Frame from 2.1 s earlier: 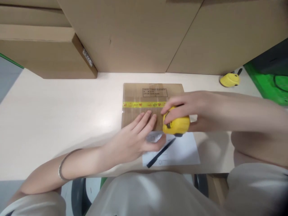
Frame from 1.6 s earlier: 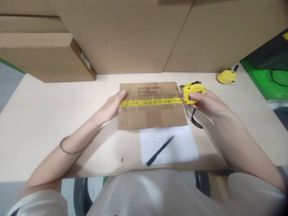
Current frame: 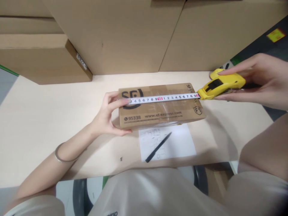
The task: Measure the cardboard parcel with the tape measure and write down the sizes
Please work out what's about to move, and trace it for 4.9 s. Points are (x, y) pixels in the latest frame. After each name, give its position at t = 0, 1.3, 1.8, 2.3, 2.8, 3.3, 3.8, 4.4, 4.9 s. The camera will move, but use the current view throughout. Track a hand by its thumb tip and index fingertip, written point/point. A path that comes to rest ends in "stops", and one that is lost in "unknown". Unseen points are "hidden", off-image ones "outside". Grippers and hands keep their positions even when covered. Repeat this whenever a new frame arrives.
small cardboard parcel with yellow tape: (160, 106) hidden (146, 106) stops
black pen: (158, 147) (158, 147) (158, 151) (219, 139) (200, 136) (199, 139) stops

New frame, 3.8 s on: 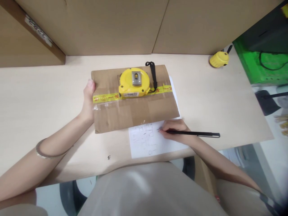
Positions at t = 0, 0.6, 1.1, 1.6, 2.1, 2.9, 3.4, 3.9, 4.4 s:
black pen: (192, 133) (192, 132) (193, 132) (194, 132) (195, 133) (194, 133) (194, 133) (155, 134) (142, 138)
left hand: (83, 73)/(117, 77) (85, 74)/(116, 79) (85, 74)/(116, 78) (90, 76)/(110, 82) (85, 75)/(112, 80) (87, 75)/(111, 80) unknown
right hand: (161, 131)/(168, 136) (161, 131)/(168, 136) (162, 130)/(169, 135) (162, 132)/(170, 136) (162, 130)/(170, 135) (163, 130)/(170, 136) (163, 131)/(171, 136) (159, 136)/(170, 135) (139, 88)/(139, 65)

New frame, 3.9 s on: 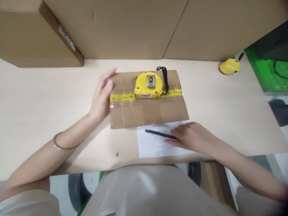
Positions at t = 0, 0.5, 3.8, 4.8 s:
small cardboard parcel with yellow tape: (148, 98) (146, 100) (145, 99) (169, 94)
left hand: (111, 80)/(115, 70) (115, 83)/(121, 82) (153, 153)/(158, 97) (131, 124)/(128, 76)
right hand: (167, 137)/(177, 137) (154, 90)/(154, 69) unknown

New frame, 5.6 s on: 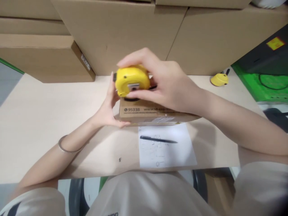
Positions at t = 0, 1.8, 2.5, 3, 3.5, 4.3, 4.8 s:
small cardboard parcel with yellow tape: (158, 109) (153, 100) (149, 108) stops
yellow tape measure with metal clip and black strap: (132, 82) (183, 58) (151, 98) stops
black pen: (158, 140) (158, 140) (158, 140) (176, 171) (206, 143) stops
left hand: (130, 126)/(116, 77) (119, 86)/(127, 84) (122, 90)/(126, 86) (124, 96)/(127, 89) stops
right hand: (133, 96)/(124, 73) (172, 67)/(163, 32) (162, 128)/(174, 129) (179, 144)/(180, 150) (173, 141)/(181, 146) stops

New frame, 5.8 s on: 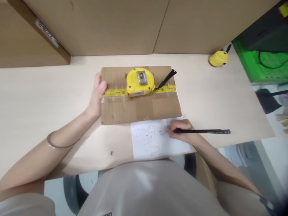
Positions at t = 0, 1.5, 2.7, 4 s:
small cardboard parcel with yellow tape: (140, 95) (143, 95) (146, 95) (142, 94)
yellow tape measure with metal clip and black strap: (140, 82) (127, 86) (192, 68) (162, 75)
black pen: (200, 131) (143, 132) stops
left hand: (103, 83)/(109, 74) (82, 74)/(113, 78) (108, 89)/(113, 78) (155, 137)/(163, 118)
right hand: (168, 130)/(178, 134) (120, 99)/(121, 73) (185, 83)/(182, 66) (164, 74)/(154, 74)

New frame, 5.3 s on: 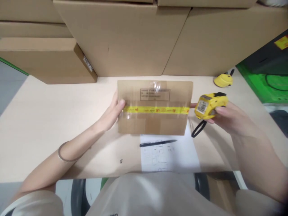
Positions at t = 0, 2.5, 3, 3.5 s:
yellow tape measure with metal clip and black strap: (211, 106) (151, 111) stops
black pen: (158, 143) (158, 143) (158, 142) (201, 148)
left hand: (122, 104)/(129, 87) (126, 94)/(132, 95) (130, 96)/(132, 92) unknown
right hand: (209, 107)/(201, 105) (150, 108)/(144, 100) (181, 144)/(179, 150) (169, 141)/(173, 143)

